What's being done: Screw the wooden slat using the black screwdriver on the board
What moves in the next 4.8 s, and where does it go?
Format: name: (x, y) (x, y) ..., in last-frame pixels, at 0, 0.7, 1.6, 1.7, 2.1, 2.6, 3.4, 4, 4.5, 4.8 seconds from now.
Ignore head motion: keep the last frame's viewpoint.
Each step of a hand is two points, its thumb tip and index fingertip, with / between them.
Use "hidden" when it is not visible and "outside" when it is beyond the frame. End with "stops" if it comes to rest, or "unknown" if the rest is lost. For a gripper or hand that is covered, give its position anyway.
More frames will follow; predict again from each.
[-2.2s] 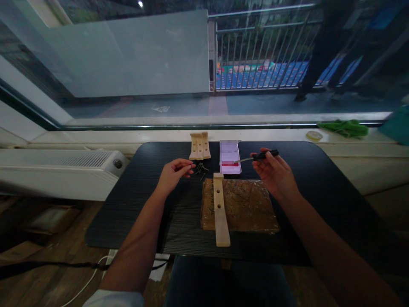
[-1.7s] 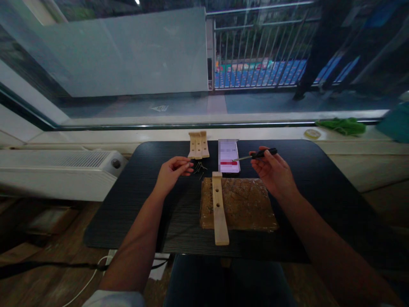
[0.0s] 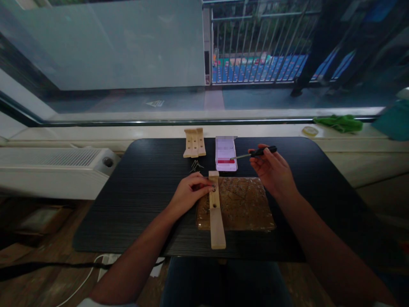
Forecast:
black-handled screwdriver: (254, 153) (254, 154) (254, 154) (254, 154) (249, 164) (237, 173) (228, 175) (218, 173) stops
right hand: (262, 148)/(261, 146) (261, 148)/(259, 147) (261, 149)/(259, 147) (261, 149)/(259, 147) (254, 155)/(253, 155) (239, 168)/(241, 165) (227, 175)/(230, 169) (212, 175)/(211, 166) (212, 168)/(216, 164) (211, 167)/(214, 164)

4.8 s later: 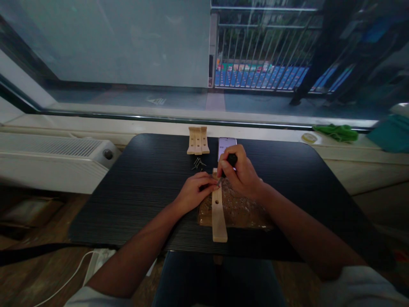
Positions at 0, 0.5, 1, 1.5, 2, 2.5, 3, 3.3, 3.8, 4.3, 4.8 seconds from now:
right hand: (219, 162)/(222, 159) (221, 161)/(225, 157) (221, 162)/(224, 158) (221, 163)/(225, 159) (221, 163)/(226, 159) (222, 163)/(225, 159) (216, 165)/(221, 159) (216, 164)/(221, 158) (225, 161)/(213, 154) (229, 164)/(215, 156) (230, 164)/(217, 156)

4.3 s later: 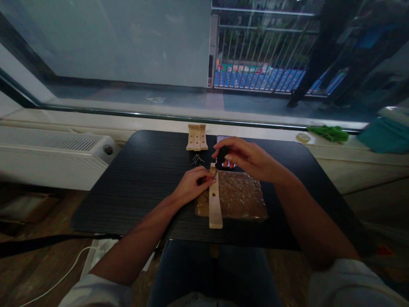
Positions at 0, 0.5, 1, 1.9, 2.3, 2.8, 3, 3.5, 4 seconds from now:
right hand: (225, 157)/(213, 150) (226, 157)/(214, 150) (224, 157)/(214, 148) (219, 161)/(214, 153) stops

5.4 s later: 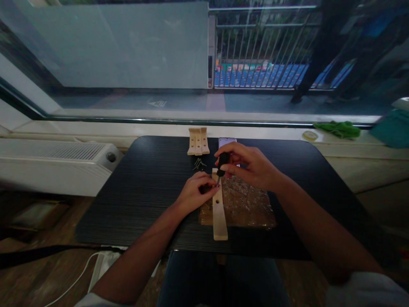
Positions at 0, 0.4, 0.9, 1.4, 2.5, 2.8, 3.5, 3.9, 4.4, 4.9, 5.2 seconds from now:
right hand: (220, 168)/(215, 158) (219, 166)/(218, 155) (218, 166)/(215, 155) (226, 165)/(208, 154) (220, 168)/(211, 156) (219, 168)/(212, 155) (217, 168)/(217, 156) (217, 168)/(212, 154) (229, 167)/(209, 152) (225, 166)/(215, 157) (224, 168)/(215, 153)

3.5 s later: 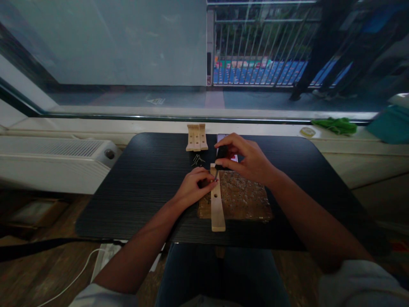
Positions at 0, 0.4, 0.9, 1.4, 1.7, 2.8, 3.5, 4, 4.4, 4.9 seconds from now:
right hand: (214, 162)/(214, 150) (214, 162)/(210, 148) (226, 161)/(206, 146) (222, 160)/(212, 150) (221, 161)/(212, 147) (216, 163)/(213, 150) (220, 166)/(207, 151) (221, 164)/(206, 151) (219, 164)/(207, 150) (216, 163)/(212, 149)

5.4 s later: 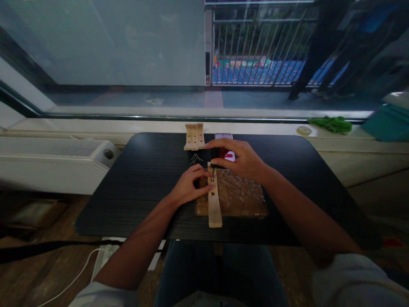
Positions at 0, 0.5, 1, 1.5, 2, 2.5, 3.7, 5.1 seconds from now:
right hand: (211, 163)/(202, 150) (220, 157)/(204, 147) (217, 157)/(205, 145) (215, 157)/(211, 146) (212, 159)/(213, 146) (212, 159)/(211, 147) (216, 161)/(201, 148) (211, 162)/(209, 148)

